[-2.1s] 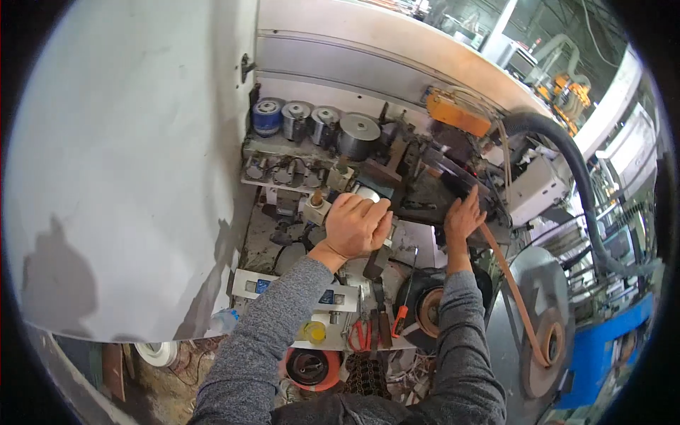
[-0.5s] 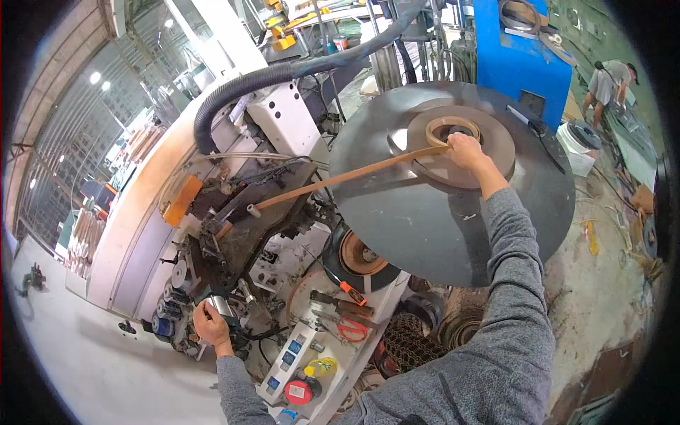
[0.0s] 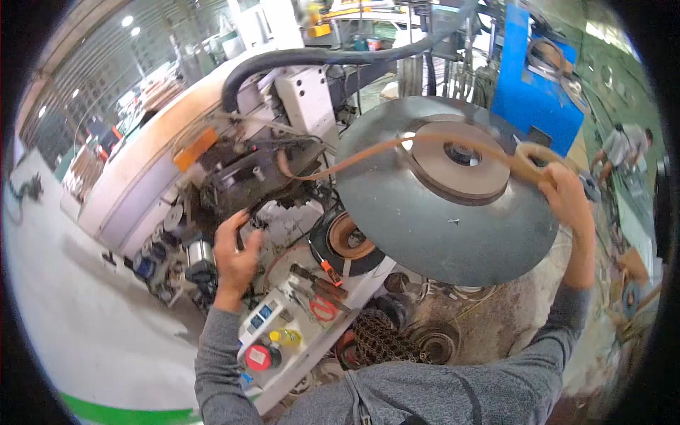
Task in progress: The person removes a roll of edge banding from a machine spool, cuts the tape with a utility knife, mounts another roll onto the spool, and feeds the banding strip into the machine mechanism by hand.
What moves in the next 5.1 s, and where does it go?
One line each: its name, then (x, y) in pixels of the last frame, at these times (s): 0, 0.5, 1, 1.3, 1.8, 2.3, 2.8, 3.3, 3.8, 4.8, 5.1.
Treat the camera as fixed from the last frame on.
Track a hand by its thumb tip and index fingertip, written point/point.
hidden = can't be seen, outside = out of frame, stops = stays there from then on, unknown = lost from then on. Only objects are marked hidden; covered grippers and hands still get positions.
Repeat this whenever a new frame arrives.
small tan edge banding roll: (540, 163) (332, 409) outside (266, 417) (273, 376) (244, 374) (268, 350) (279, 295) (328, 235) (323, 357) (322, 407)
large dark brown edge banding roll: (460, 161) (460, 161) (460, 161) (460, 161) (460, 161) (460, 161) (460, 161) (460, 161) (460, 161) (430, 145) (423, 133)
left hand: (256, 234)/(243, 214) (367, 372)/(350, 312) (286, 403)/(278, 356) (272, 368)/(272, 351) (277, 358)/(274, 337) (284, 348)/(288, 342) (269, 347)/(297, 345) (301, 305)/(316, 311) (344, 259)/(344, 255) (354, 360)/(353, 361) (347, 402)/(345, 401)
right hand: (544, 185)/(548, 181) (431, 343)/(420, 326) (349, 360)/(343, 332) (330, 364)/(312, 333) (335, 309)/(323, 299) (295, 332)/(305, 319) (309, 307)/(311, 309) (350, 294)/(351, 276) (428, 221)/(429, 213) (416, 172)/(416, 165) (422, 165)/(421, 156)

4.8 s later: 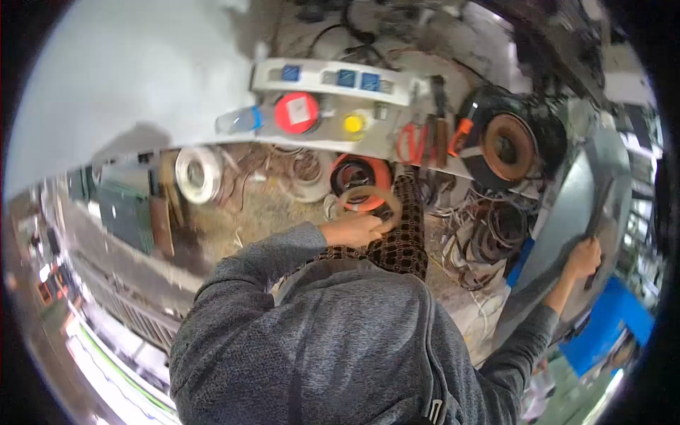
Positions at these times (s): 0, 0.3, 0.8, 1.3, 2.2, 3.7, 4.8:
small tan edge banding roll: (369, 209) (296, 220) (277, 197) hidden hidden hidden hidden
large dark brown edge banding roll: (603, 242) (611, 227) (607, 230) (593, 275) (612, 253) hidden hidden
left hand: (379, 237)/(374, 231) (313, 235)/(310, 229) (296, 220)/(285, 202) (179, 174)/(138, 159) outside outside outside
right hand: (589, 239)/(594, 238) (591, 237)/(597, 233) (590, 237)/(595, 236) (590, 229)/(592, 227) (570, 45)/(569, 38) outside (564, 27)/(561, 22)

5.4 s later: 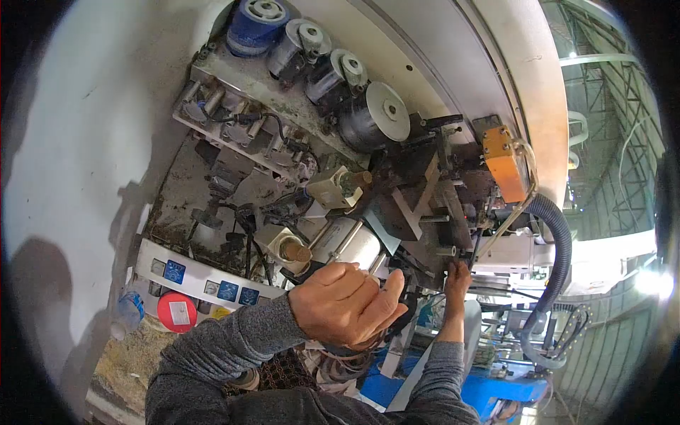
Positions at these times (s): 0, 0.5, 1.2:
left hand: (397, 307)/(399, 272) (396, 301)/(396, 271) (385, 311)/(390, 294)
right hand: (453, 263)/(453, 263) (453, 263)/(454, 261) outside

